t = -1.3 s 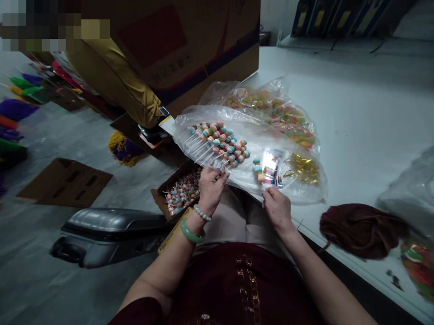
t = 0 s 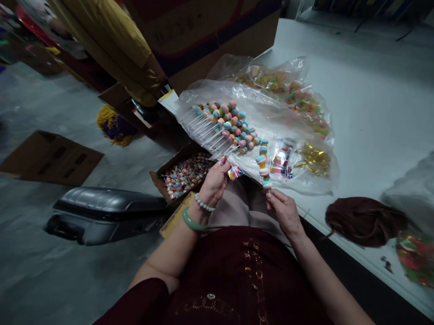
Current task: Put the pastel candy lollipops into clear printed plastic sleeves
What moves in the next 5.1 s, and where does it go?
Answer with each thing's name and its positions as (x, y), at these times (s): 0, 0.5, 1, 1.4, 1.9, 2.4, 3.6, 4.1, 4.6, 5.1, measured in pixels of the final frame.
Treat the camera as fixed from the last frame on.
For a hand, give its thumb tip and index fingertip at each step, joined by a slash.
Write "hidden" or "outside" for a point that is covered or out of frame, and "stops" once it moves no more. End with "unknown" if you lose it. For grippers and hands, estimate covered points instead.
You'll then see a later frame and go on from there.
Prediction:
pastel candy lollipop: (264, 172) (260, 183) (252, 185) (250, 185) (250, 185) (250, 186) (246, 185) stops
clear printed plastic sleeve: (233, 170) (232, 165) (231, 164) (231, 167) (234, 169) (243, 168) (238, 171) (232, 171) (229, 171) (229, 173)
left hand: (235, 159)/(232, 161) (230, 160)/(231, 160) (237, 161)/(235, 161) (240, 165)/(239, 167) (240, 167)/(238, 171) (248, 171)/(247, 177) (244, 163)/(249, 166) (242, 170)/(247, 176) (237, 166)/(243, 174) (240, 168)/(245, 177)
right hand: (266, 193)/(261, 195) (270, 203)/(264, 199) (268, 205)/(262, 197) (262, 204)/(257, 206) (264, 203)/(258, 198) (254, 202)/(249, 204) (252, 197)/(248, 200) (254, 193)/(250, 193) (259, 195)/(251, 190) (261, 195)/(254, 188)

